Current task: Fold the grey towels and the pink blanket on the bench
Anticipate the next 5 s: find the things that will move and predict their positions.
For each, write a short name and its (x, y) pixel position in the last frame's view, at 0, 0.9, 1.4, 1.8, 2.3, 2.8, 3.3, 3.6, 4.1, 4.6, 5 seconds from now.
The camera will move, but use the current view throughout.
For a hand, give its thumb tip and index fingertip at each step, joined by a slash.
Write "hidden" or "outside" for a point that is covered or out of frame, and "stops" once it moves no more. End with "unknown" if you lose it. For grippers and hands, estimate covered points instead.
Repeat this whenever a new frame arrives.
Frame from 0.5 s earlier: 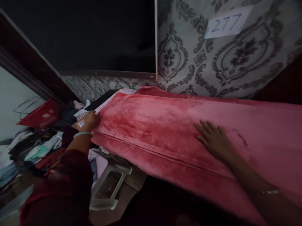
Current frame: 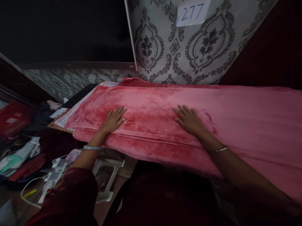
left hand: (125, 118)/(127, 109) (161, 126)/(163, 115) (179, 116)/(183, 106) (151, 95)/(148, 91) (151, 95)/(148, 91) (150, 94)/(147, 89) (150, 92)/(148, 88) (153, 92)/(150, 87) (170, 108)/(172, 101) (140, 97)/(137, 92) (173, 104)/(176, 98)
right hand: (175, 117)/(173, 109) (188, 125)/(186, 114) (188, 116)/(186, 108) (187, 116)/(185, 107) (189, 102)/(187, 96) (237, 98)/(239, 94) outside (243, 108)/(241, 100) (200, 117)/(198, 109) stops

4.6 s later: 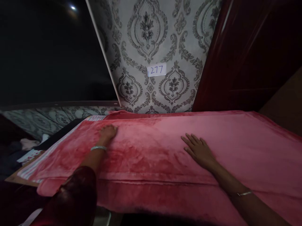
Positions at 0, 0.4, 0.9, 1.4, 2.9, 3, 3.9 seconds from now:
pink blanket: (168, 156) (168, 156) (168, 156) (168, 156) (164, 157) (163, 157) (176, 149)
left hand: (126, 131)/(123, 126) (158, 136)/(160, 128) (137, 124)/(135, 119) (147, 121)/(145, 117) (147, 175)/(155, 172) (145, 172)/(155, 169) (171, 151)/(176, 140)
right hand: (184, 147)/(181, 138) (185, 147)/(181, 138) (184, 146)/(181, 138) (184, 146)/(180, 137) (209, 180)/(199, 167) (213, 175)/(199, 163) (236, 159)/(234, 145)

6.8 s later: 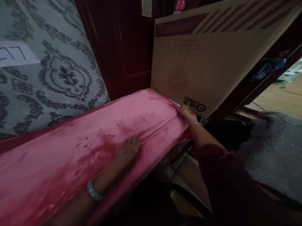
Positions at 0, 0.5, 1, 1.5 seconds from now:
pink blanket: hidden (104, 148) (105, 142) (108, 139)

